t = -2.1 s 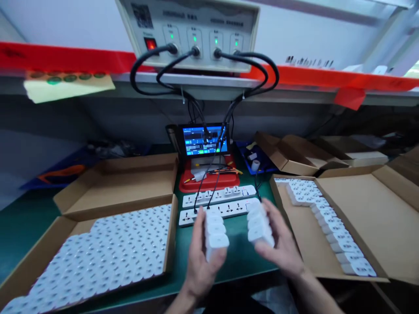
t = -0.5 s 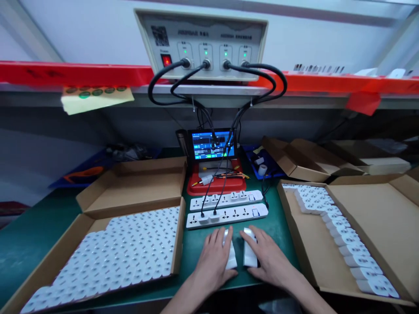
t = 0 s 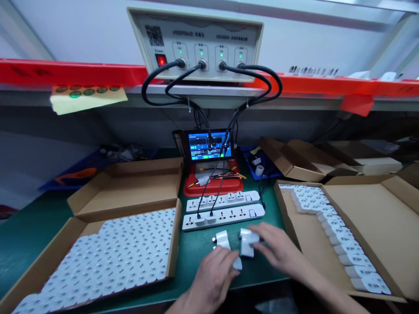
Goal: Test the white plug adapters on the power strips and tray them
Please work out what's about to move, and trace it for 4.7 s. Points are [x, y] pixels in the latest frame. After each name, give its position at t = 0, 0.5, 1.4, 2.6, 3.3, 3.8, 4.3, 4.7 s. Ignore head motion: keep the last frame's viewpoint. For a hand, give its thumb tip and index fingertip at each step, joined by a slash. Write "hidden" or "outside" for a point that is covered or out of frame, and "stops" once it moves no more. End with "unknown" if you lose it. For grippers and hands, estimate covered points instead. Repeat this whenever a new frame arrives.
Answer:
black test cable: [205, 189] [205, 189] [202, 190] [231, 183] stops
black test cable: [219, 189] [219, 189] [223, 185] [246, 183] stops
white plug adapter: [200, 221] [200, 221] [200, 221] [200, 221] [190, 206] [151, 202] [158, 207] [160, 208]
white plug adapter: [211, 219] [211, 219] [211, 219] hidden [212, 212] [172, 201] [167, 202] [171, 206]
white plug adapter: [236, 262] [233, 211] hidden [233, 213] stops
white plug adapter: [252, 235] [244, 209] hidden [245, 211] stops
left hand: [234, 263]/[240, 253] [228, 214]/[233, 212] [198, 216]/[200, 219] [233, 211]/[233, 213] [188, 206]/[194, 198] [153, 202]/[154, 198] [152, 210]/[162, 203] [211, 242]/[217, 224]
right hand: [254, 243]/[245, 233] [247, 213]/[241, 210] [214, 208]/[217, 209] [247, 208]/[247, 211] [214, 214]/[209, 210] [172, 203]/[166, 198] [167, 201]/[166, 201] [244, 234]/[238, 233]

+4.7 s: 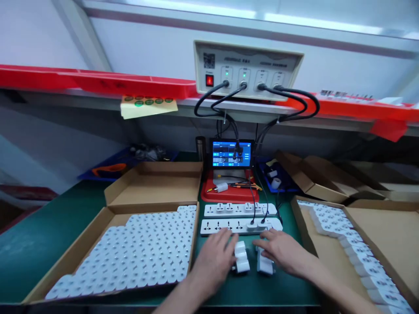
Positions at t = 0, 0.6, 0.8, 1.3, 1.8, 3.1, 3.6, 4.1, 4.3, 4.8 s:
black test cable: [253, 197] [253, 197] [253, 197] [253, 197] [254, 194] [224, 196] stops
black test cable: [266, 197] [266, 197] [266, 197] [266, 197] [265, 195] [240, 197] stops
white plug adapter: [251, 227] [251, 227] [251, 227] [251, 227] [251, 227] hidden hidden [258, 216] [246, 221] [177, 215]
white plug adapter: [263, 226] [263, 226] [263, 226] [263, 226] [263, 226] hidden [260, 221] [270, 214] [255, 223] [188, 218]
white plug adapter: hidden [231, 242] [216, 221] [218, 225] stops
white plug adapter: hidden [244, 227] [228, 221] [230, 224] hidden [231, 227] stops
left hand: [230, 251]/[237, 234] [229, 246]/[234, 238] [214, 224]/[219, 219] [216, 228]/[220, 223] [254, 224]/[255, 223] [216, 220]/[217, 227] [230, 224]/[233, 219] [252, 221]/[257, 217] [244, 213]/[245, 205] [180, 218]/[175, 206]
right hand: [264, 248]/[257, 247] [248, 232]/[240, 224] [240, 227]/[230, 222] [242, 228]/[233, 223] [265, 222]/[266, 224] [232, 220]/[232, 223] [256, 225]/[251, 217] [270, 215]/[264, 208] [255, 222]/[252, 214] [215, 227]/[213, 219]

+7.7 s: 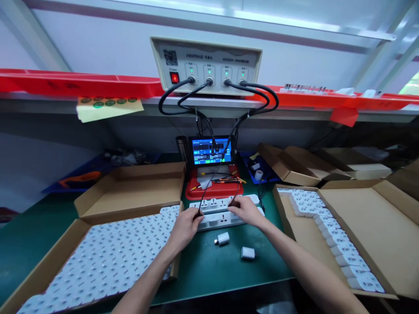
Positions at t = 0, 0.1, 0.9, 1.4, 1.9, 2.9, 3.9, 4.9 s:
black test cable: [205, 189] [206, 188] [234, 188] [233, 189] [233, 189] [233, 189] [233, 189] [230, 187]
black test cable: [237, 185] [246, 185] stops
stack of white plug adapters: [223, 239] [223, 239] [223, 239] [223, 239] [223, 239] [223, 239] [199, 219] [203, 221]
stack of white plug adapters: [248, 253] [248, 253] [248, 253] [248, 253] [248, 253] [248, 253] [211, 218] hidden
white plug adapter: [202, 224] [202, 224] [202, 224] [203, 221] [187, 209] [140, 214] hidden hidden
white plug adapter: [213, 222] [213, 222] [214, 221] [214, 220] [200, 207] hidden hidden hidden
left hand: [202, 215]/[203, 218] [207, 212]/[208, 217] [234, 213]/[235, 217] [201, 225]/[204, 218] [186, 203]/[189, 199] [145, 214]/[148, 210] [196, 222]/[201, 215] [233, 211]/[234, 214]
right hand: [229, 209]/[229, 210] [241, 208]/[240, 210] [245, 213]/[245, 215] [228, 223]/[224, 221] [206, 204]/[201, 202] [205, 211]/[206, 212] [221, 223]/[212, 219] [246, 209]/[246, 212]

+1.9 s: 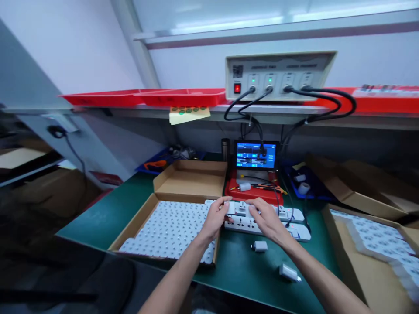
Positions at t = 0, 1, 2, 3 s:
stack of white plug adapters: [260, 246] [260, 246] [237, 220] [242, 224]
stack of white plug adapters: [289, 273] [289, 273] [248, 223] hidden
white plug adapter: [230, 208] [190, 202] hidden hidden
left hand: [230, 201]/[231, 198] [193, 203]/[195, 199] [234, 222]/[239, 217] [273, 222]/[274, 225]
right hand: [248, 207]/[243, 204] [246, 214]/[247, 215] [258, 230]/[249, 224] [287, 224]/[287, 227]

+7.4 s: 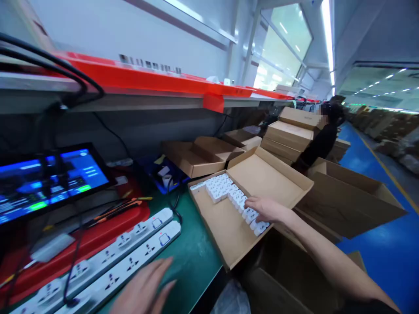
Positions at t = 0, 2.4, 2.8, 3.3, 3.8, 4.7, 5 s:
stack of white plug adapters: [257, 222] [169, 285] [164, 287] [171, 262] [179, 233] outside outside
left hand: [173, 279]/[175, 257] outside/[111, 304] outside/[109, 300] outside outside outside outside
right hand: [258, 220]/[247, 210] [176, 300]/[169, 260] [169, 305]/[158, 261] unknown

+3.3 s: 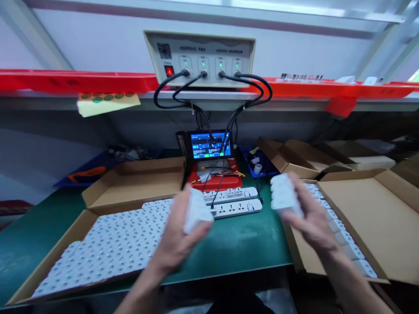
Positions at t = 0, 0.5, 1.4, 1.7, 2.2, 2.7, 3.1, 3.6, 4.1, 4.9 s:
black test cable: [206, 183] [206, 183] [206, 183] [206, 183] [206, 183] [206, 183] [206, 183] [206, 183] [208, 186] [229, 182]
black test cable: [220, 183] [220, 183] [220, 183] [220, 183] [220, 183] [220, 183] [220, 183] [220, 183] [220, 182] [244, 180]
stack of white plug adapters: [197, 212] [209, 221] [230, 245] [229, 244] [224, 242] [221, 237] stops
stack of white plug adapters: [268, 226] [286, 209] [245, 240] [244, 239] [246, 237] stops
white plug adapter: hidden hidden hidden hidden hidden [232, 244] [232, 206] [227, 208] [229, 208] [232, 208]
white plug adapter: hidden hidden hidden hidden hidden [250, 223] [243, 204] stops
left hand: [208, 219]/[197, 192] [213, 239]/[195, 201] [244, 274]/[218, 220] [242, 271]/[218, 219] [230, 264]/[229, 223] [232, 246]/[236, 235] [229, 209]/[232, 207] [224, 210]/[226, 206] [201, 209]/[203, 210] [232, 202]/[234, 206]

